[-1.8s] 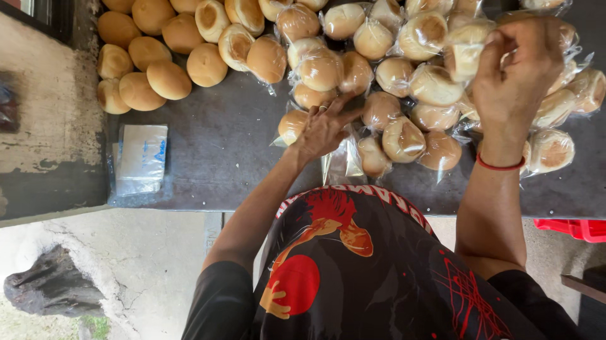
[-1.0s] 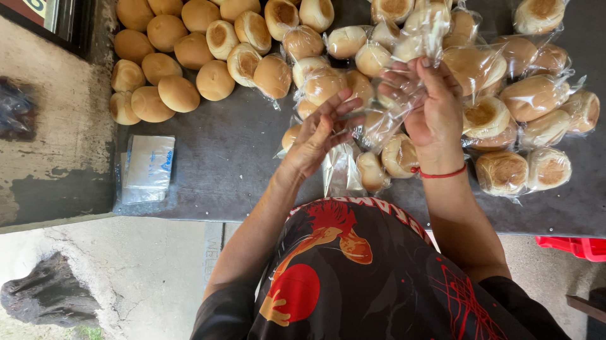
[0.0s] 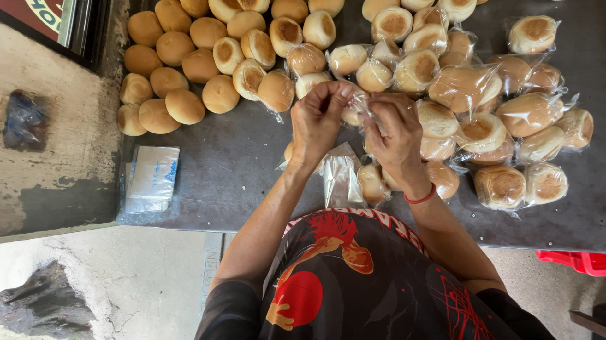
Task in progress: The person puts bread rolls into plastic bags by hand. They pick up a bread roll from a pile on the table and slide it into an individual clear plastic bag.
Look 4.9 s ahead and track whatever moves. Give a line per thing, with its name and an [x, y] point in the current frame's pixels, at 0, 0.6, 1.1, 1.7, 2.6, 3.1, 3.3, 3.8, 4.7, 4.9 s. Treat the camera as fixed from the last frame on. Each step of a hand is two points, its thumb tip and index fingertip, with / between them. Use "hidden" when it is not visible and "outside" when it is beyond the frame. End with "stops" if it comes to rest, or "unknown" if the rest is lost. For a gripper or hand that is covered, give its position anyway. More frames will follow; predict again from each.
round bread roll: [392, 25] [392, 25] [394, 19] [312, 89] [297, 187] [318, 146] [338, 168] [345, 70] [340, 157] [338, 146]
clear plastic bag: [355, 106] [340, 109] [279, 128] [299, 122] [312, 180] [323, 142] [338, 158] [348, 76] [341, 152] [338, 141]
left hand: [348, 88]/[350, 86] [326, 124]/[324, 121] [289, 141]/[286, 123] [313, 122]/[294, 84] [302, 155]/[308, 144] [314, 133]/[308, 121] [318, 127]/[313, 125] [317, 119]/[321, 116] [332, 123]/[331, 112] [328, 121]/[326, 110]
right hand: [361, 112]/[369, 103] [360, 93]/[359, 87] [374, 36]/[398, 1] [332, 97]/[319, 69] [355, 166]/[350, 169] [348, 125]/[348, 121] [353, 113]/[351, 116] [379, 115]/[378, 113] [344, 108]/[341, 105] [338, 119]/[332, 105]

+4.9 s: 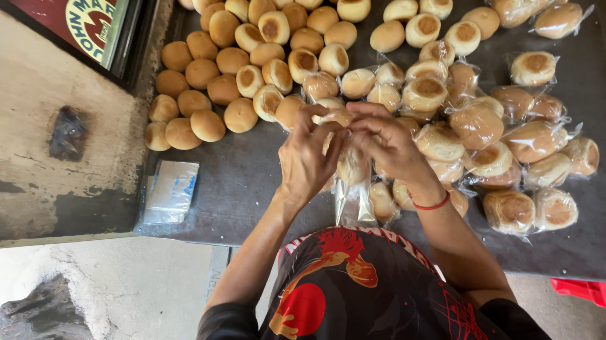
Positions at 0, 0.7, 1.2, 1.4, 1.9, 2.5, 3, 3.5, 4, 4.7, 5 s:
round bread roll: [352, 162] [342, 150] [350, 169] [349, 166] [345, 163] [445, 91] stops
clear plastic bag: [352, 159] [342, 146] [352, 165] [351, 162] [346, 160] [447, 92] stops
clear plastic bag: hidden hidden hidden hidden hidden [356, 192] [356, 177] [409, 137] [365, 139] [369, 137] [364, 140]
left hand: [343, 140]/[342, 130] [325, 119]/[323, 128] [356, 142]/[357, 136] [350, 147]/[352, 139] [347, 138]/[347, 139] [357, 186]/[355, 166] [354, 149]/[353, 148] [310, 123]/[362, 134] [383, 146]/[373, 124] [343, 134]/[343, 121] [345, 126]/[344, 126]
right hand: [352, 139]/[347, 126] [366, 129]/[367, 127] [365, 128]/[363, 128] [362, 135]/[360, 134] [351, 148]/[353, 136] [464, 102]/[461, 111] [368, 161]/[374, 136] [410, 135]/[408, 130] [373, 156]/[374, 136] [404, 130]/[406, 135] [399, 133]/[394, 138]

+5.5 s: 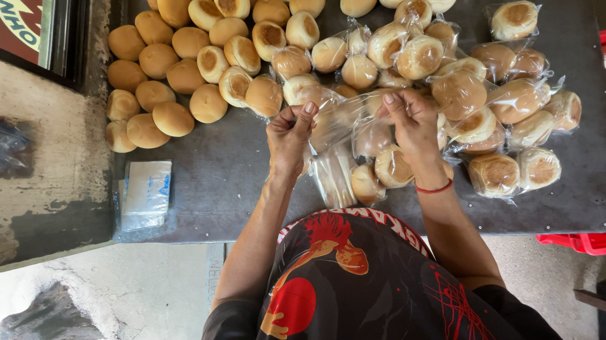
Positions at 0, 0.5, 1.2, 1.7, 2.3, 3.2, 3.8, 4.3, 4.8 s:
round bread roll: [413, 13] [413, 13] [413, 13] [421, 12] [351, 57] [309, 106] [315, 149] [328, 139] [320, 151]
clear plastic bag: [347, 118] [350, 146] [334, 92] [307, 70] [323, 83] [304, 107] [306, 143] [324, 135] [316, 149]
left hand: [310, 107]/[315, 108] [340, 130]/[344, 130] [304, 116]/[289, 93] [292, 127]/[305, 120] [336, 95]/[334, 52] [288, 109]/[298, 77] [310, 111]/[314, 108] [310, 110]/[302, 110] [323, 131]/[328, 137]
right hand: [387, 97]/[382, 105] [352, 131]/[352, 125] [373, 63]/[372, 51] [428, 31]/outside [358, 70]/[362, 25] [346, 112]/[349, 105] [362, 115]/[358, 115] [347, 104]/[345, 100] [328, 126]/[324, 121]

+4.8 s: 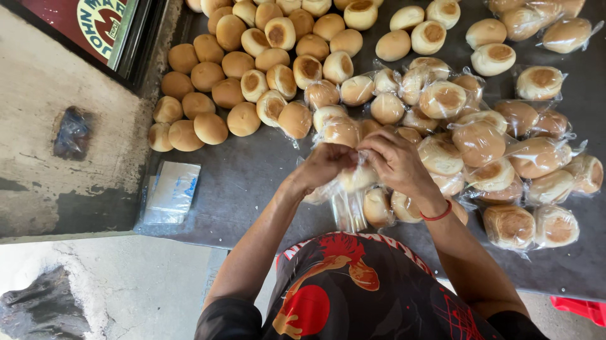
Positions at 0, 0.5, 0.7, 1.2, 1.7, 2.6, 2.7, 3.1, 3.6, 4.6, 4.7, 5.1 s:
round bread roll: [357, 176] [369, 169] [362, 166] [358, 161] [359, 153] [381, 125] stops
clear plastic bag: [356, 173] [370, 164] [363, 161] [360, 158] [360, 151] [381, 125] stops
round bread roll: [492, 59] [492, 59] [492, 59] [492, 59] [492, 59] [492, 59] [492, 59] [492, 59] [492, 59] [501, 67] [495, 63] [386, 91]
clear plastic bag: hidden hidden hidden hidden hidden [363, 151] [361, 148] [371, 147] [368, 154] [280, 147] [282, 145] [316, 122]
left hand: [356, 158]/[359, 165] [367, 147]/[364, 142] [362, 145]/[359, 138] [356, 150]/[351, 143] [350, 136]/[348, 137] [365, 137]/[371, 117] [364, 135]/[367, 116] [350, 129]/[353, 130] [363, 147]/[364, 147] [320, 134]/[319, 121] [328, 133]/[321, 116] [382, 123]/[365, 79]
right hand: [364, 154]/[361, 150] [379, 148]/[374, 140] [376, 146]/[374, 128] [373, 149]/[368, 145] [376, 151]/[378, 149] [397, 137]/[398, 123] [370, 149]/[366, 143] [399, 136]/[398, 137] [393, 132]/[407, 128] [486, 83]/[498, 53] [481, 63]/[499, 41] [399, 100]/[400, 65]

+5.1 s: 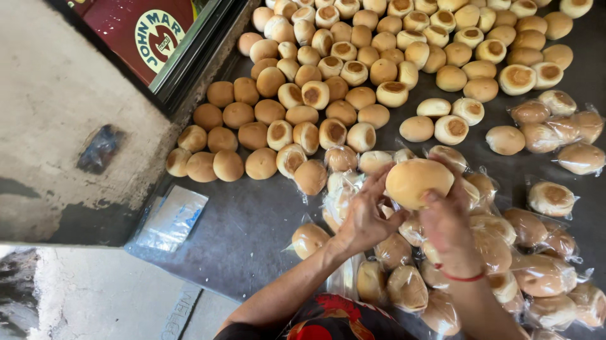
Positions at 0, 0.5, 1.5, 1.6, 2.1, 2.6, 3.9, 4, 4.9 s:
round bread roll: [418, 183] [383, 222] [401, 213] [400, 309] [375, 277] [368, 283] hidden hidden [365, 247]
clear plastic bag: [343, 194] [360, 209] [400, 214] [396, 301] [376, 267] [369, 275] hidden hidden [365, 247]
clear plastic bag: hidden hidden hidden hidden hidden hidden [363, 226] [363, 223] [391, 228]
left hand: [408, 213]/[399, 167] [357, 234]/[371, 202] [367, 270]/[372, 264] [374, 274]/[378, 269] [374, 248]/[364, 241] [370, 264]/[371, 270] [353, 221]/[344, 219] [358, 213]/[349, 214] [374, 217]/[377, 211]
right hand: [429, 195]/[435, 161] [371, 240]/[383, 207] [414, 276]/[411, 273] [406, 267]/[405, 267] [398, 262]/[400, 258] [378, 270]/[373, 263] [427, 249]/[421, 252] [416, 248]/[412, 250] [409, 236]/[410, 239]

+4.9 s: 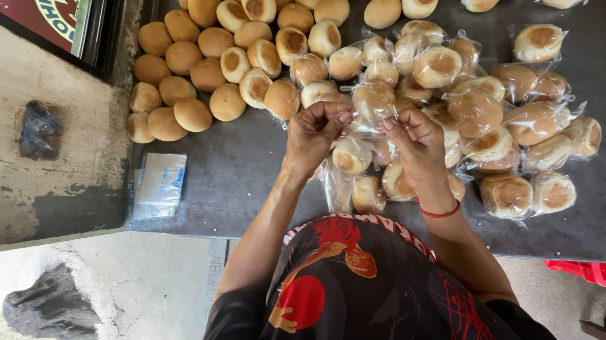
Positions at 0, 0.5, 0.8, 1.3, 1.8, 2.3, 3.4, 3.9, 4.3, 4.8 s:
round bread roll: [419, 6] [419, 6] [419, 6] outside [369, 53] [358, 124] [384, 99] [371, 174] [363, 147] [358, 142]
clear plastic bag: [367, 123] [351, 143] [334, 118] [274, 105] [321, 86] [352, 122] [386, 97] [368, 168] [364, 142] [358, 138]
left hand: [347, 117]/[349, 111] [343, 146]/[340, 129] [317, 135]/[319, 129] [312, 119]/[310, 107] [355, 102]/[345, 60] [344, 135]/[348, 90] [349, 133]/[351, 130] [365, 143]/[366, 139] [361, 126]/[367, 117] [347, 105]/[344, 110]
right hand: [387, 124]/[388, 127] [365, 145]/[369, 142] [429, 43]/[433, 35] [419, 18]/outside [389, 61]/[378, 21] [357, 151]/[353, 108] [409, 138]/[407, 134] [374, 131]/[370, 126] [373, 120]/[370, 116] [391, 132]/[393, 133]

